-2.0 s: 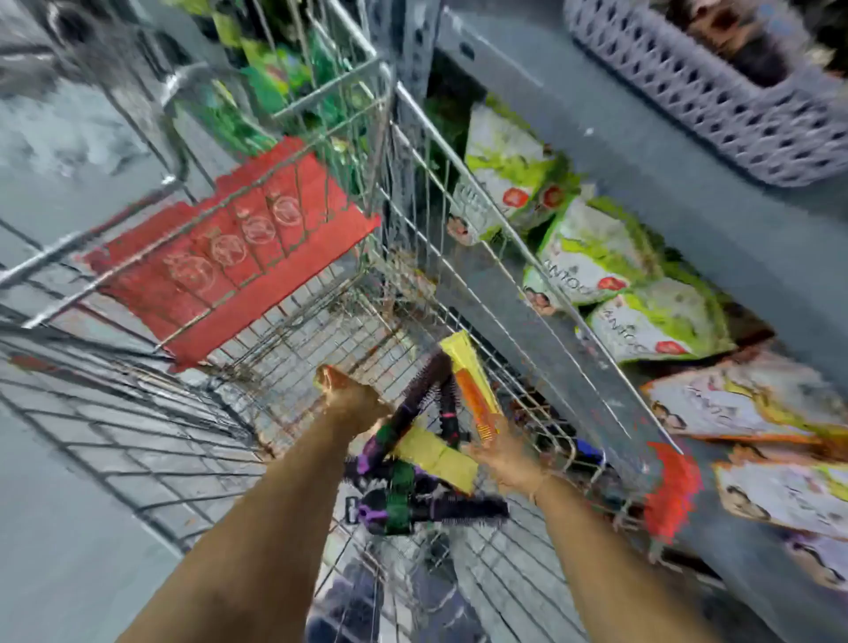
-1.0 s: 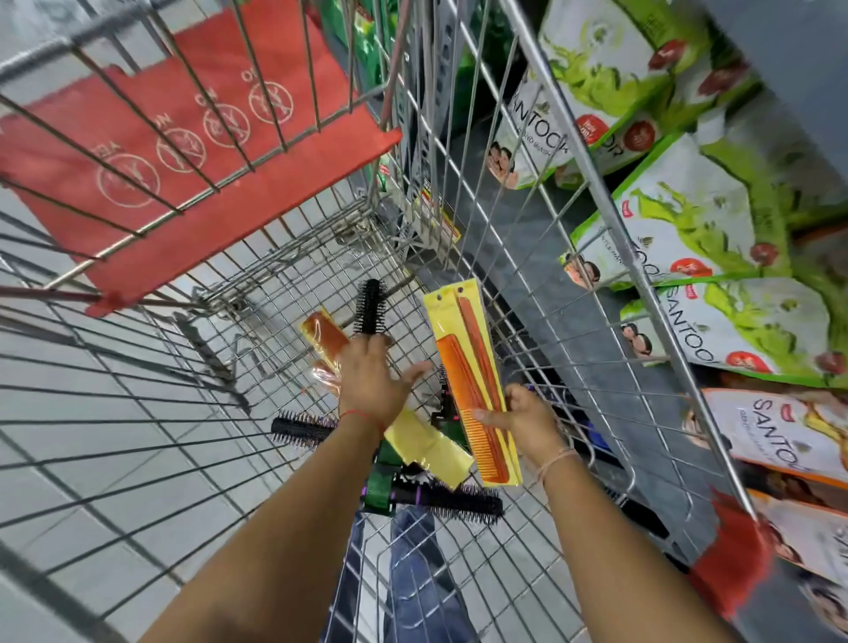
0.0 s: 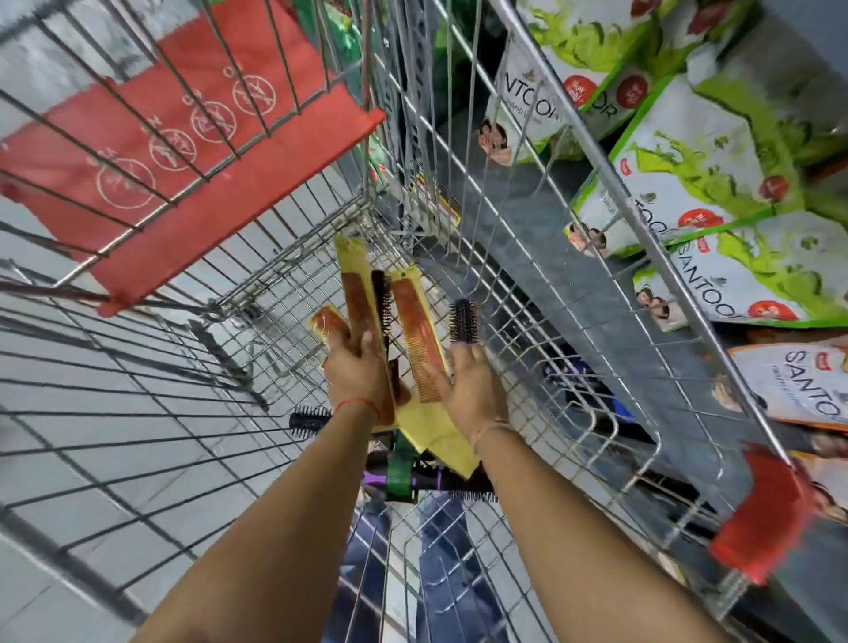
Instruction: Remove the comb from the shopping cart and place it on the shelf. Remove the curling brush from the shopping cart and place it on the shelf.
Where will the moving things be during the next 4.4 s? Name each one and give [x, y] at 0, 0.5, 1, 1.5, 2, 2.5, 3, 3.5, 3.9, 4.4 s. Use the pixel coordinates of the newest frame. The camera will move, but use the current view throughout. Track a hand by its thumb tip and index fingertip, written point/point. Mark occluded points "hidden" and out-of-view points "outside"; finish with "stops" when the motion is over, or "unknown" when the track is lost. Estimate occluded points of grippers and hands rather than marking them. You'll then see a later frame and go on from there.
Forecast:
orange comb in yellow packet: [420, 347] [450, 329] hidden hidden hidden hidden hidden hidden hidden hidden
black and purple curling brush: [383, 334] [383, 334] [383, 334] [383, 334] [383, 334] [383, 334] [383, 334] [383, 334] [380, 353] [391, 314]
black and pink curling brush: [462, 347] [462, 347] [462, 347] [462, 347] [462, 347] [462, 347] [462, 347] [462, 347] [466, 372] [484, 333]
left hand: [360, 332]/[349, 326] [346, 333]/[341, 325] outside unknown
right hand: [423, 361]/[446, 353] [454, 374]/[466, 374] unknown

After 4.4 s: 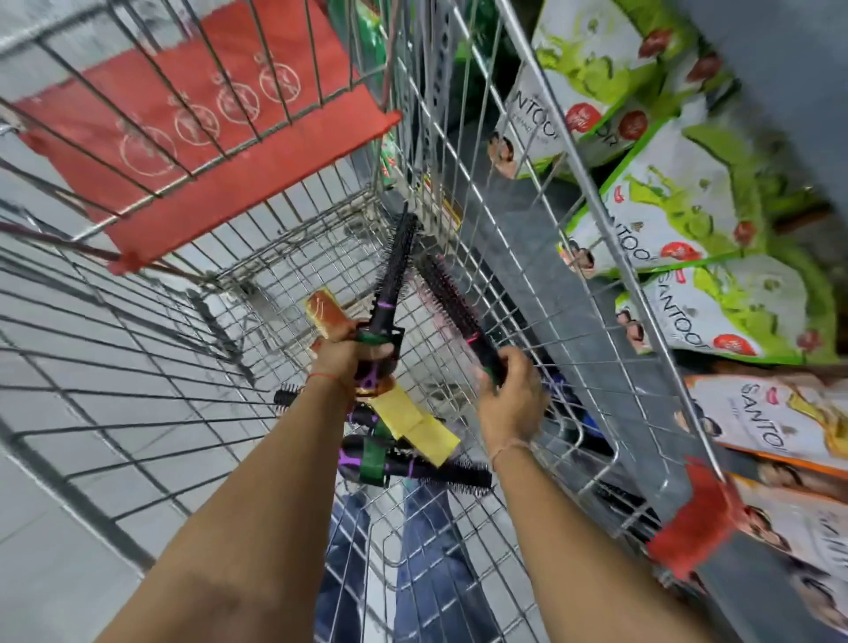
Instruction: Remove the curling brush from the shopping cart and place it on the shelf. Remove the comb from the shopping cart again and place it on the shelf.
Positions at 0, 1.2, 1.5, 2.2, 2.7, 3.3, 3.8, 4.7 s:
orange comb in yellow packet: [382, 388] [382, 388] [382, 388] [382, 388] [382, 388] [386, 337] [359, 322] outside
black and purple curling brush: [384, 305] outside outside outside stops
black and pink curling brush: [470, 334] hidden outside outside stops
left hand: [388, 358]/[379, 328] outside outside [614, 191]/[568, 220] [348, 369]/[334, 363] [357, 329]/[348, 344] [359, 329]/[347, 332] [807, 75]/[721, 60]

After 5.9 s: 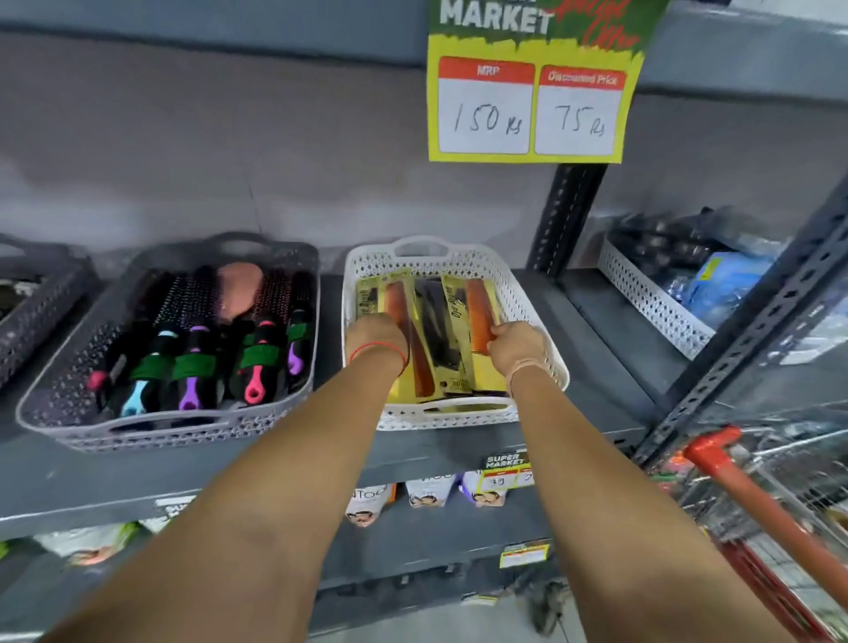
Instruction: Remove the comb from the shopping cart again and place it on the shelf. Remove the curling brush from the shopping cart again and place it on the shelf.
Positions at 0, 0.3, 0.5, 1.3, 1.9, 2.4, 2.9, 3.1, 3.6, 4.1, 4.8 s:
black and purple curling brush: outside outside outside outside outside outside outside outside outside [131, 291] [196, 330]
black and purple curling brush: outside outside outside outside outside outside outside outside outside [252, 268] [259, 325]
left hand: [377, 333]/[375, 327] [290, 291]/[298, 310] outside outside outside outside outside outside outside [113, 318]/[129, 327] [179, 349]/[148, 362]
right hand: [501, 341]/[493, 327] [432, 294]/[453, 276] [147, 332]/[190, 342] outside outside outside outside outside outside [253, 285]/[278, 268] [264, 345]/[284, 327]

